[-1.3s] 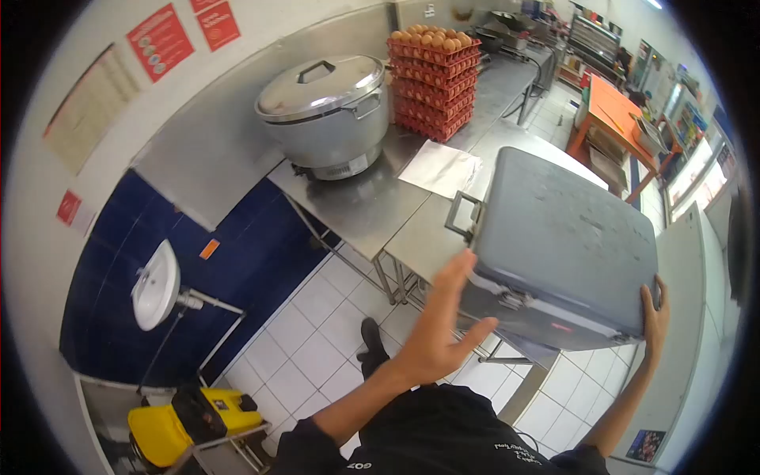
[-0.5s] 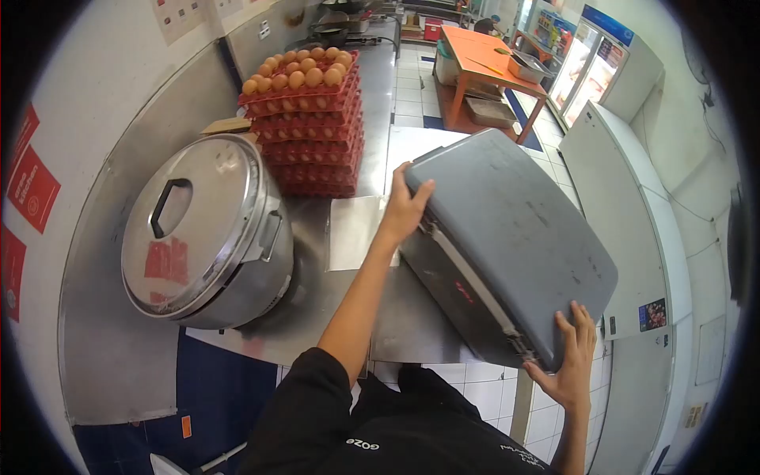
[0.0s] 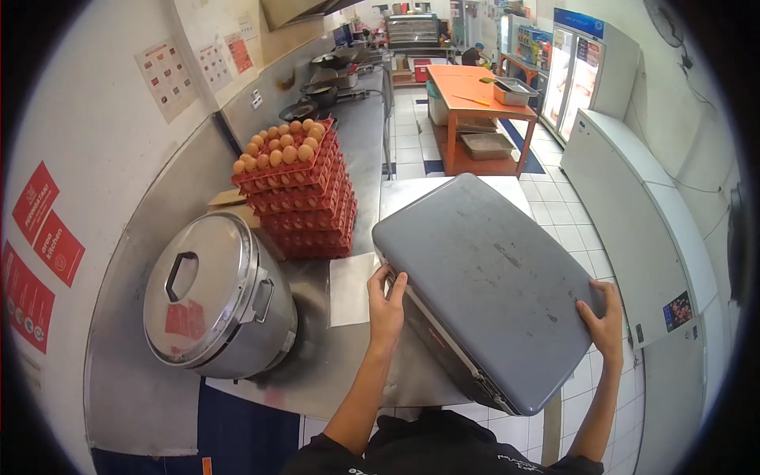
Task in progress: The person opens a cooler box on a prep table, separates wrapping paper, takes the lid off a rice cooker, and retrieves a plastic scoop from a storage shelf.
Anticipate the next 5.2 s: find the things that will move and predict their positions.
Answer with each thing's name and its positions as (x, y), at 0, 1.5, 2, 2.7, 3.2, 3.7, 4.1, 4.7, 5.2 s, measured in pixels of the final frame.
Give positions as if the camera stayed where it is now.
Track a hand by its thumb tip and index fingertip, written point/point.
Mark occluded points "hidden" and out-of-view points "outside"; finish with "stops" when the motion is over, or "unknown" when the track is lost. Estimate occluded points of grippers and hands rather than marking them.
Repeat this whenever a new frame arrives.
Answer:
gray cooler box with hinged lid: (484, 291) (506, 323) (523, 326) (509, 330) (515, 329) (477, 318) (448, 314) stops
plastic pack of white wrapping paper: (351, 290) (351, 290) (351, 290) (355, 306) (349, 320) (336, 357) (336, 357) (333, 366) (355, 382)
left hand: (402, 273)/(388, 263) (541, 187)/(523, 138) (371, 287)/(359, 275) (358, 351)/(356, 343) (349, 355)/(346, 352) (339, 398)/(330, 392) (363, 376)/(357, 377) (342, 385)/(342, 393) (330, 397)/(316, 382)
right hand: (580, 304)/(593, 282) (669, 317)/(666, 296) (657, 274)/(663, 265) (650, 295)/(652, 293) (650, 327)/(666, 323) (629, 299)/(629, 312) (504, 425)/(515, 404) (373, 439)/(375, 432) (386, 390)/(392, 380)

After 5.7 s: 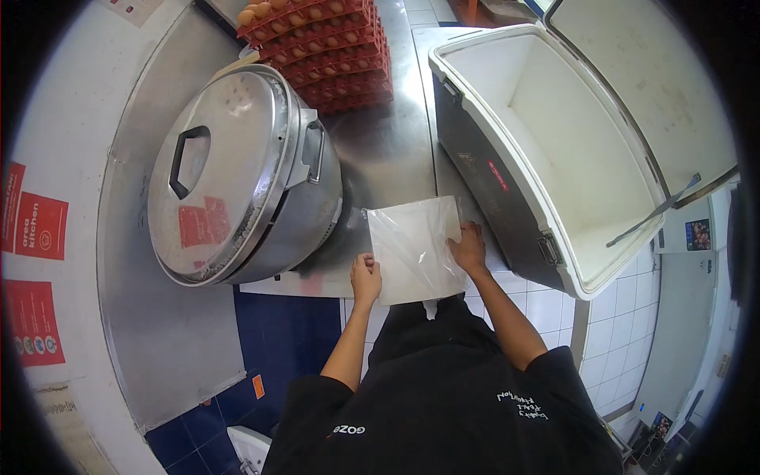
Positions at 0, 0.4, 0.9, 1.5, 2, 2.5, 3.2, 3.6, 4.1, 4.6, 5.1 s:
left hand: (375, 264)/(371, 257) (374, 264)/(371, 258) (374, 264)/(370, 258) (374, 263)/(369, 256) (374, 264)/(369, 256) (374, 264)/(369, 256) (373, 263)/(369, 256) (373, 266)/(369, 238) (372, 267)/(377, 242) (389, 262)/(379, 238) (423, 256)/(418, 229)
right hand: (451, 238)/(462, 225) (452, 234)/(461, 228) (456, 229)/(462, 223) (457, 228)/(462, 223) (451, 233)/(456, 226) (449, 235)/(455, 232) (448, 235)/(458, 233) (455, 233)/(462, 225) (450, 225)/(458, 217) (471, 268)/(472, 244) (478, 271)/(485, 259)

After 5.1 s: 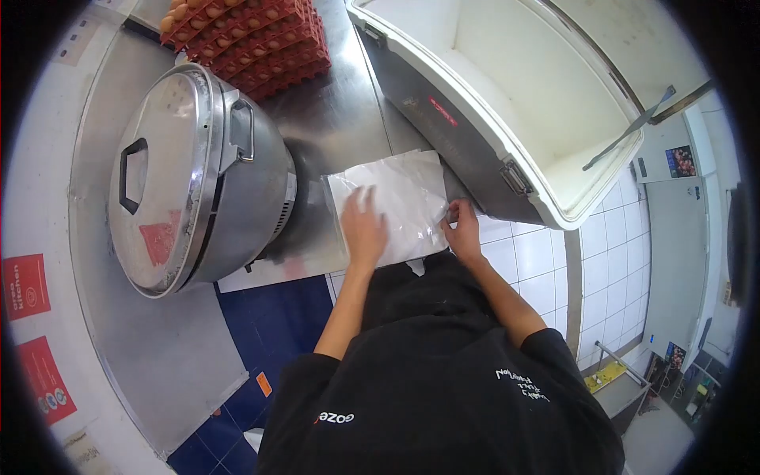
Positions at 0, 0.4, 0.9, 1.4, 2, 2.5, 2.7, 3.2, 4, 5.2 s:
left hand: (385, 215)/(373, 187) (442, 220)/(440, 205) (440, 217)/(436, 204) (438, 214)/(435, 205) (436, 215)/(434, 206) (439, 214)/(435, 207) (439, 214)/(434, 206) (441, 215)/(434, 206) (438, 215)/(431, 209) (433, 226)/(425, 210)
right hand: (448, 220)/(454, 206) (450, 218)/(452, 211) (447, 218)/(451, 210) (444, 215)/(449, 210) (440, 216)/(446, 211) (442, 214)/(446, 211) (441, 212)/(446, 210) (448, 215)/(449, 210) (444, 212)/(447, 205) (433, 213)/(441, 216)

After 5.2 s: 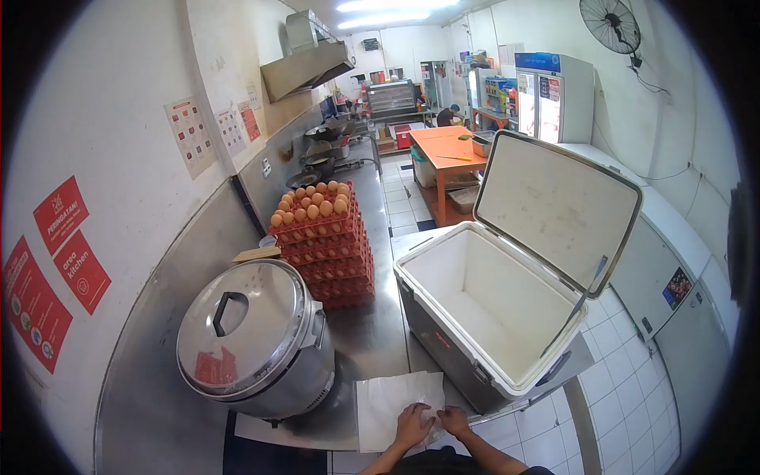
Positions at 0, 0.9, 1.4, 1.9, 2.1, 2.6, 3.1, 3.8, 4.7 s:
single white wrapping paper sheet: hidden hidden hidden hidden hidden hidden (452, 428) (615, 446) (666, 312)
left hand: (434, 418)/(428, 407) (432, 420)/(430, 410) (413, 416)/(405, 405) (373, 422)/(359, 409) (372, 421)/(358, 407) (370, 422)/(359, 409) (432, 438)/(419, 418) (609, 429)/(601, 431) (666, 290)/(662, 295)
right hand: (436, 413)/(443, 416) (434, 422)/(437, 419) (436, 423)/(444, 423) (431, 401)/(437, 397) (433, 401)/(438, 399) (441, 402)/(446, 396) (481, 447)/(482, 439) (642, 446)/(642, 442) (681, 317)/(681, 321)

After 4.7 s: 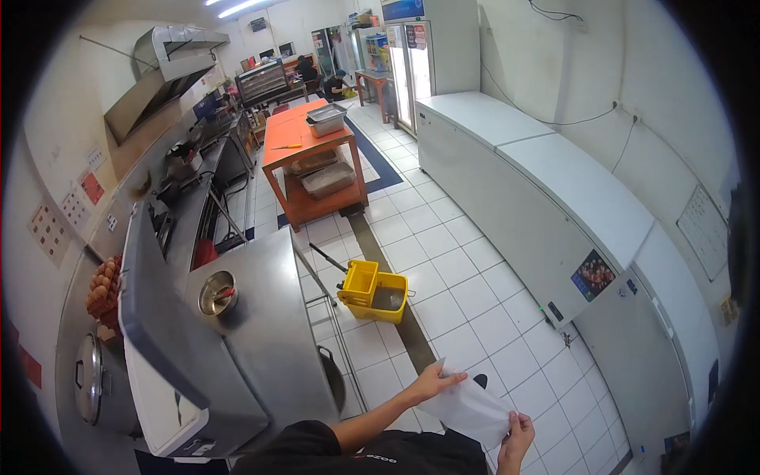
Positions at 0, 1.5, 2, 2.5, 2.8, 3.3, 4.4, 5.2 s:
single white wrapping paper sheet: (467, 407) (445, 139) (422, 111) (398, 99) (389, 90) (380, 83) (345, 73) (333, 76)
left hand: (465, 377)/(463, 377) (434, 133)/(427, 133) (411, 108)/(406, 107) (390, 100)/(387, 101) (382, 87)/(381, 87) (373, 82)/(372, 82) (342, 73)/(342, 74) (336, 91)/(332, 96)
right hand: (515, 413)/(515, 416) (465, 133)/(468, 132) (432, 107)/(430, 108) (406, 95)/(406, 96) (399, 89)/(401, 89) (389, 81)/(390, 81) (385, 92)/(384, 92) (364, 75)/(366, 75)

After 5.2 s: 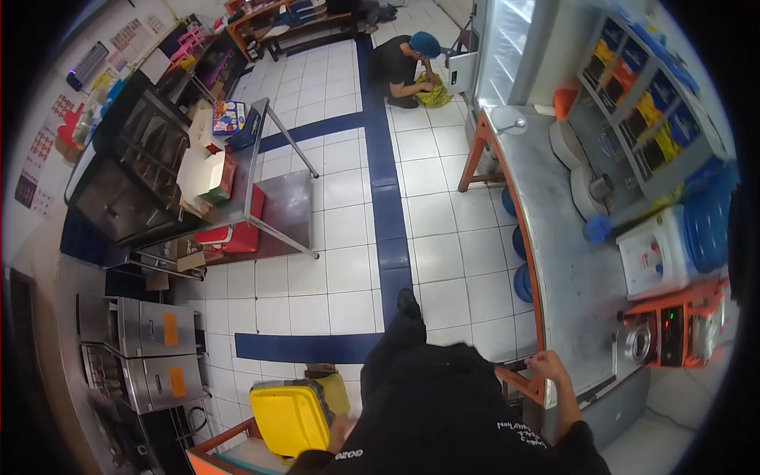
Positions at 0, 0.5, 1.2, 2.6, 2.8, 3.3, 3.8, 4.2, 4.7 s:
single white wrapping paper sheet: (350, 330) (337, 186) hidden hidden hidden hidden hidden hidden hidden
left hand: (358, 410)/(342, 411) (336, 175)/(329, 181) (377, 176)/(365, 187) (408, 76)/(403, 82) (412, 77)/(406, 83) (420, 80)/(414, 87) stops
right hand: (526, 359)/(531, 365) (522, 224)/(537, 235) (459, 65)/(466, 67) (479, 81)/(480, 86) stops

